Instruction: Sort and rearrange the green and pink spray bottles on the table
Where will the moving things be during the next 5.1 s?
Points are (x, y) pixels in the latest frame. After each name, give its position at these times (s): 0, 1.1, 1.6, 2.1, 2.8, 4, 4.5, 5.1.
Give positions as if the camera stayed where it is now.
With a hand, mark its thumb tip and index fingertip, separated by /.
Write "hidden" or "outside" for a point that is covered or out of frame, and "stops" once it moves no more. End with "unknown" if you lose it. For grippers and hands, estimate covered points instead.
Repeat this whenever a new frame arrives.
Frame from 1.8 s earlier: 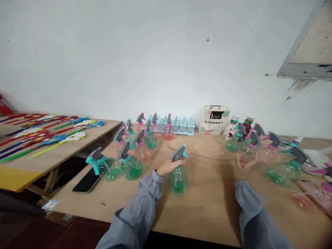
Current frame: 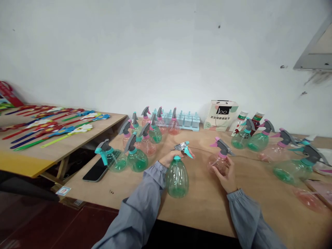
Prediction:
green spray bottle: hidden (177, 176) (178, 168) (176, 156) (171, 133) stops
pink spray bottle: (219, 162) (220, 162) (220, 161) (220, 161) (219, 163) (181, 161) (177, 161) (180, 173)
green spray bottle: (241, 138) (241, 138) (241, 138) (241, 138) (241, 138) (241, 138) (235, 149) (226, 164)
right hand: (213, 167)/(226, 155) (213, 168)/(226, 156) (213, 168)/(226, 156) (213, 168)/(226, 156) (213, 168)/(226, 156) (218, 157)/(230, 148) unknown

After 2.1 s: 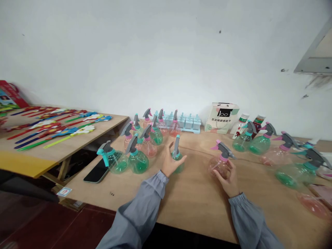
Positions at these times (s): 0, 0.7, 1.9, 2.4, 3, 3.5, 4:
green spray bottle: (176, 158) (172, 135) stops
pink spray bottle: (220, 164) (220, 165) (182, 164) (178, 164) (181, 176) stops
green spray bottle: (242, 140) (242, 140) (242, 140) (236, 151) (227, 167) stops
left hand: (185, 157)/(175, 143) (176, 140)/(168, 132) (188, 152)/(187, 143) (185, 150)/(185, 146) (185, 157)/(194, 149) (187, 158)/(195, 153) (187, 157)/(195, 153)
right hand: (214, 170)/(227, 159) (214, 171)/(227, 159) (219, 160)/(231, 151) unknown

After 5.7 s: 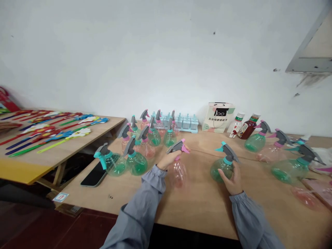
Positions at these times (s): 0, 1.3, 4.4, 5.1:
pink spray bottle: (178, 170) (166, 148) (169, 152) (169, 152)
green spray bottle: (222, 167) (222, 167) (186, 179) (185, 182)
pink spray bottle: (307, 198) (307, 198) (216, 160) (215, 161)
left hand: (182, 152)/(186, 149) (175, 141)/(165, 134) (187, 158)/(194, 156) (187, 161)/(193, 158)
right hand: (219, 168)/(228, 160) (218, 168)/(227, 160) (211, 167)/(222, 157) (210, 168)/(221, 157)

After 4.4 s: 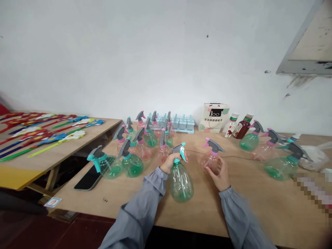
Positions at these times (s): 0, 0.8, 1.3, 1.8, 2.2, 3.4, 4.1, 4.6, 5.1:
green spray bottle: (181, 180) (180, 182) (179, 181) (167, 180) (153, 174) (158, 171) stops
pink spray bottle: (211, 160) (211, 161) (211, 161) (211, 161) (210, 160) (207, 170) (189, 181) (188, 192) (189, 194)
green spray bottle: (281, 166) (281, 166) (281, 166) (281, 166) (281, 166) (281, 166) hidden hidden (218, 163)
left hand: (182, 158)/(189, 156) (182, 161)/(188, 158) (181, 160)/(187, 157) (171, 165)/(174, 157) (161, 161)/(157, 155) (210, 173)/(195, 150) (197, 163)/(197, 159) (192, 169)/(201, 166) (193, 172)/(202, 167)

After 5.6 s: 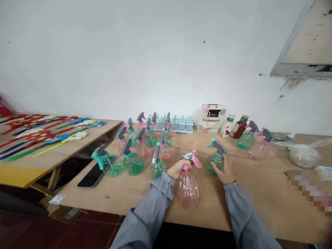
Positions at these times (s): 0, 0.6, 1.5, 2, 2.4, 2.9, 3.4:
pink spray bottle: (188, 186) (191, 183) (190, 182) (187, 172) (186, 163) (188, 150) (184, 132)
left hand: (191, 167)/(198, 164) (192, 165)/(197, 162) (191, 164)/(196, 162) (192, 159)/(195, 156) (196, 153)/(190, 147) (193, 156)/(184, 146) (187, 135)/(179, 130)

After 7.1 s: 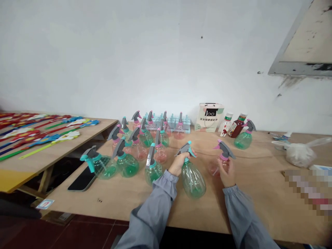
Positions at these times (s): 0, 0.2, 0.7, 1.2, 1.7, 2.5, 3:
green spray bottle: (192, 177) (192, 175) (191, 173) (184, 163) (183, 154) (180, 137) (179, 139)
pink spray bottle: hidden (221, 162) (220, 162) (220, 163) (220, 163) (214, 166) (207, 164)
left hand: (191, 156)/(193, 154) (191, 155)/(192, 153) (191, 154)/(194, 151) (190, 148)/(190, 144) (191, 156)/(178, 145) (184, 140)/(175, 133) (201, 154)/(195, 142)

